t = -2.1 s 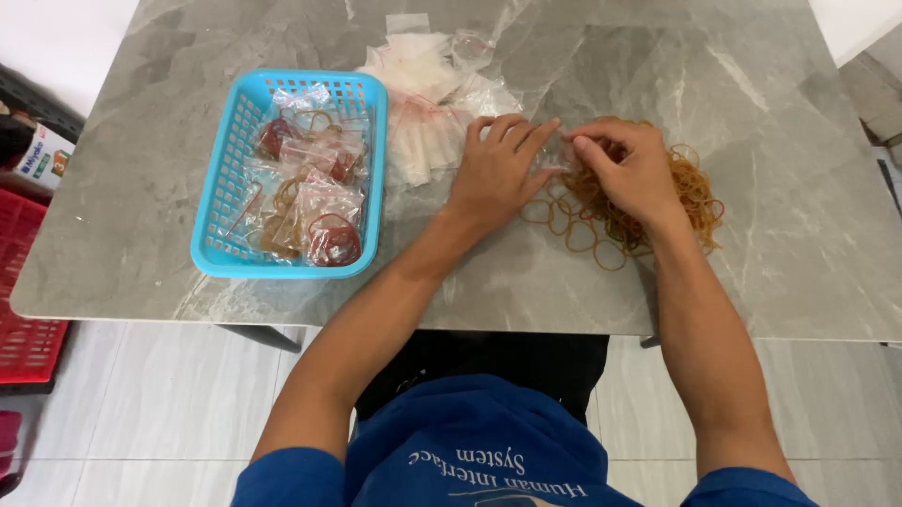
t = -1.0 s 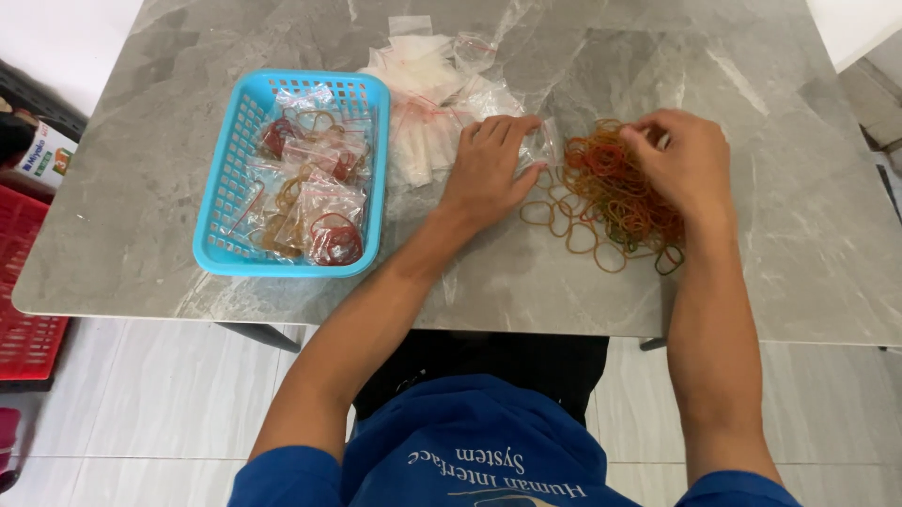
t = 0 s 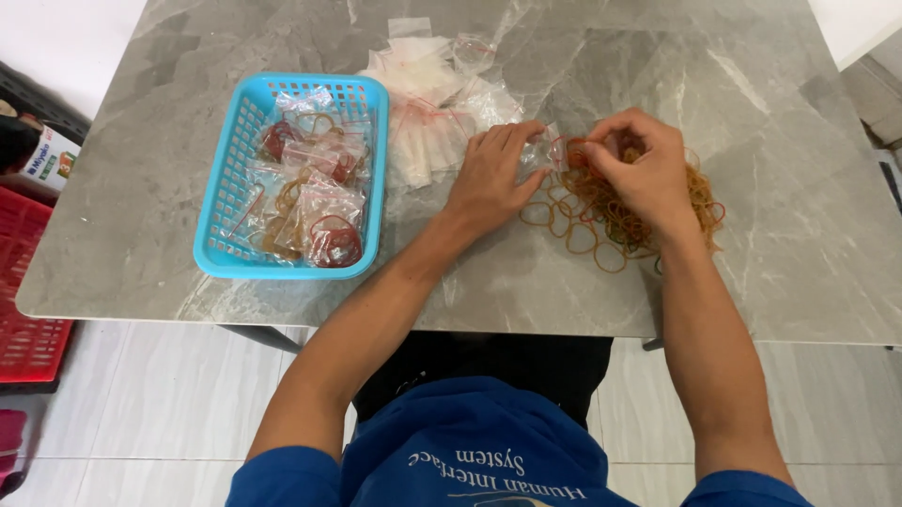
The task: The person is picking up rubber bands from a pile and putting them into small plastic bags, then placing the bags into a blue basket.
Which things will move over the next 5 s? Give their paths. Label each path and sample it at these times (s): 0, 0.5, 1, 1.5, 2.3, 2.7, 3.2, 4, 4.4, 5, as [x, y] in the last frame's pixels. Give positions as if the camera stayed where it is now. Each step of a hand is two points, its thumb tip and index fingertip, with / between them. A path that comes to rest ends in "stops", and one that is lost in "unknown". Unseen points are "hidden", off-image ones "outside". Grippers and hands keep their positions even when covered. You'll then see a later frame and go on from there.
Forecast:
red rubber band: [575, 145] [551, 158] hidden hidden hidden hidden hidden hidden hidden hidden
red rubber band: hidden hidden hidden hidden [617, 164] [573, 150] [545, 165] hidden hidden hidden
right hand: [586, 145]/[591, 136] [568, 156]/[554, 172] [560, 160]/[557, 142] [613, 177]/[641, 199] [621, 160]/[634, 150] [570, 144]/[583, 133] [541, 169]/[545, 194] [626, 118]/[625, 115] [614, 159]/[619, 156] [601, 139]/[610, 128]

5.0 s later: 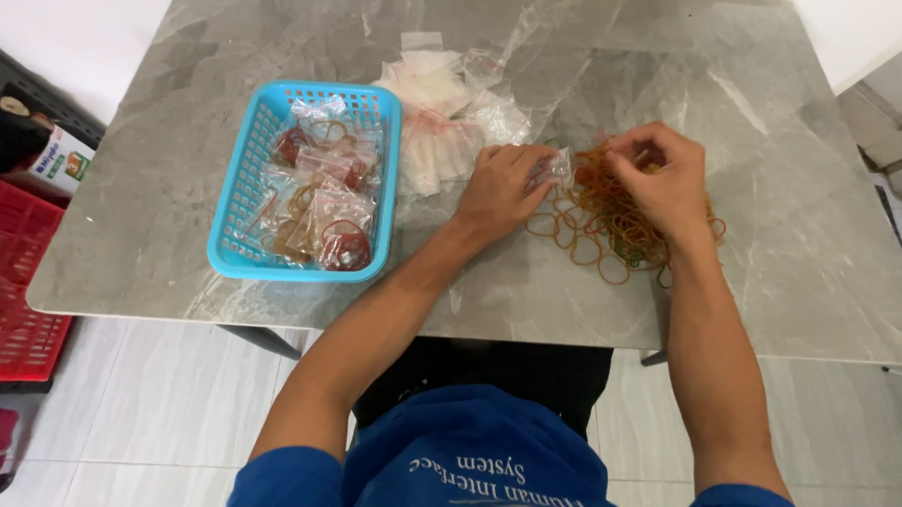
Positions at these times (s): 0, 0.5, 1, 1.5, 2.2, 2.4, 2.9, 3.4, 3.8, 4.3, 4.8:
red rubber band: hidden hidden hidden hidden hidden [615, 148] [568, 162] hidden hidden hidden hidden
right hand: [606, 153]/[615, 143] [556, 198]/[544, 183] [579, 158]/[567, 159] [614, 133]/[609, 140] [624, 159]/[629, 159] [617, 152]/[624, 147] [571, 170]/[576, 161] [546, 184]/[541, 181] [557, 174]/[549, 163] [561, 166]/[555, 162] [607, 163]/[612, 155]

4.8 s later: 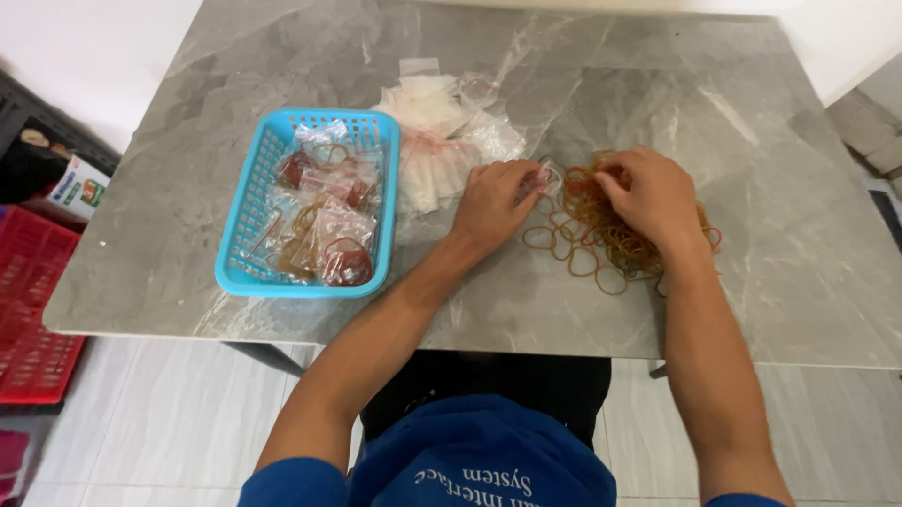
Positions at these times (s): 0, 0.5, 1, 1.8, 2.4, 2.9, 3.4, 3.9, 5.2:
right hand: [599, 175]/[604, 167] [596, 189]/[606, 189] [600, 183]/[616, 191] [605, 168]/[617, 174] [564, 182]/[557, 178] [536, 207]/[543, 192] [554, 186]/[544, 177] [546, 196]/[544, 177] [538, 199]/[535, 189]

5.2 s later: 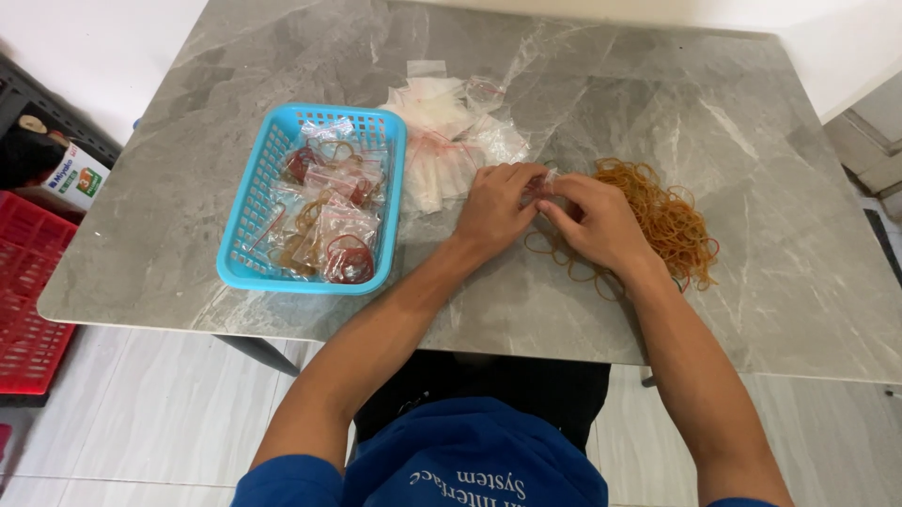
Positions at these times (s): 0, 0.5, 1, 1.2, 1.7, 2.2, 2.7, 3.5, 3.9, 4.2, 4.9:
red rubber band: hidden hidden hidden hidden [576, 171] [557, 182] hidden hidden hidden hidden hidden
left hand: [539, 202]/[545, 174] [544, 194]/[542, 167] [545, 193]/[543, 166] [547, 194]/[544, 166] [546, 197]/[546, 170] [543, 202]/[545, 173] [546, 211]/[555, 178] [551, 183]/[538, 149] [541, 170]/[531, 148] [540, 167]/[528, 146] [557, 180]/[560, 174]
right hand: [541, 205]/[539, 194] [612, 165]/[603, 163] [577, 198]/[580, 189] [584, 188]/[585, 183] [576, 173]/[583, 168] [563, 185]/[556, 181] [538, 207]/[546, 204] [566, 176]/[557, 166] [576, 170]/[571, 162] [586, 161]/[583, 157] [555, 187]/[561, 188]

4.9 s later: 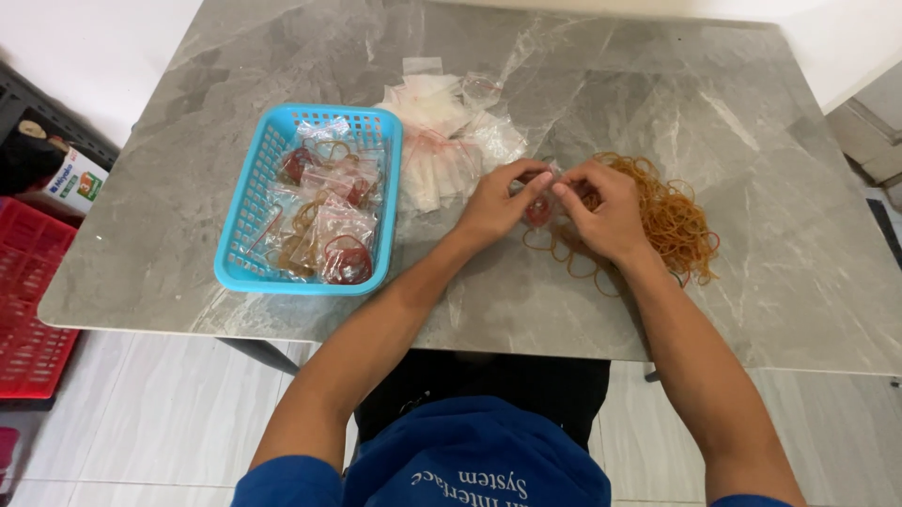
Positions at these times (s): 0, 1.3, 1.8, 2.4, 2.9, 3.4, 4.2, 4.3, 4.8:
small clear zip bag: [540, 199] [535, 209] [540, 210] [539, 213] [533, 214] [538, 206] [529, 194] [531, 197] [570, 162]
left hand: [554, 176]/[558, 170] [542, 185]/[546, 183] [542, 184]/[546, 183] [545, 180]/[547, 181] [537, 178]/[543, 186] [532, 170]/[535, 172] [522, 165]/[525, 171] [523, 166]/[526, 170] [516, 159]/[512, 150]
right hand: [553, 183]/[558, 184] [541, 188]/[546, 179] [542, 190]/[546, 179] [551, 182]/[555, 181] [547, 182]/[547, 187] [533, 188]/[539, 186] [538, 188]/[537, 192] [525, 200]/[523, 202] [606, 146]/[601, 140]

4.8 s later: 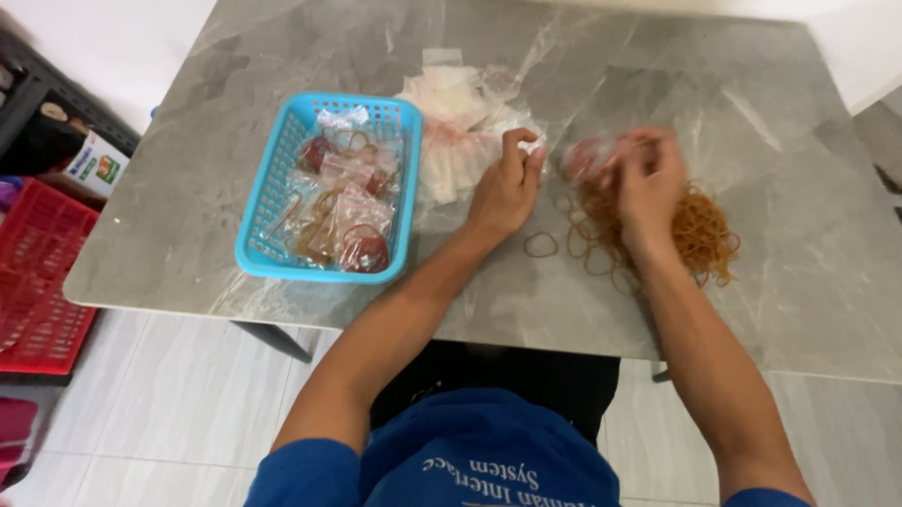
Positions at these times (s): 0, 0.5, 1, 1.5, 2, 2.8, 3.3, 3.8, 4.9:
small clear zip bag: [592, 158] [348, 200] [301, 221] stops
empty clear zip bag: [514, 127] [514, 127] [510, 134] [535, 129] [554, 162] [545, 139] [562, 133] [559, 165] [552, 165]
left hand: [538, 153]/[534, 144] [543, 174]/[537, 177] [481, 128]/[478, 118] [512, 124]/[499, 120] [535, 142]/[542, 148] [521, 131]/[528, 127] [563, 162]/[558, 153] [554, 158]/[558, 158] [545, 171]/[539, 173]
right hand: [630, 142]/[626, 136] [406, 152]/[404, 142] [521, 148]/[535, 145] [554, 121]/[562, 126] [574, 145]/[576, 142] [556, 151]/[559, 156] [560, 153]/[567, 153] [552, 172]/[552, 162] [559, 161]/[562, 151]

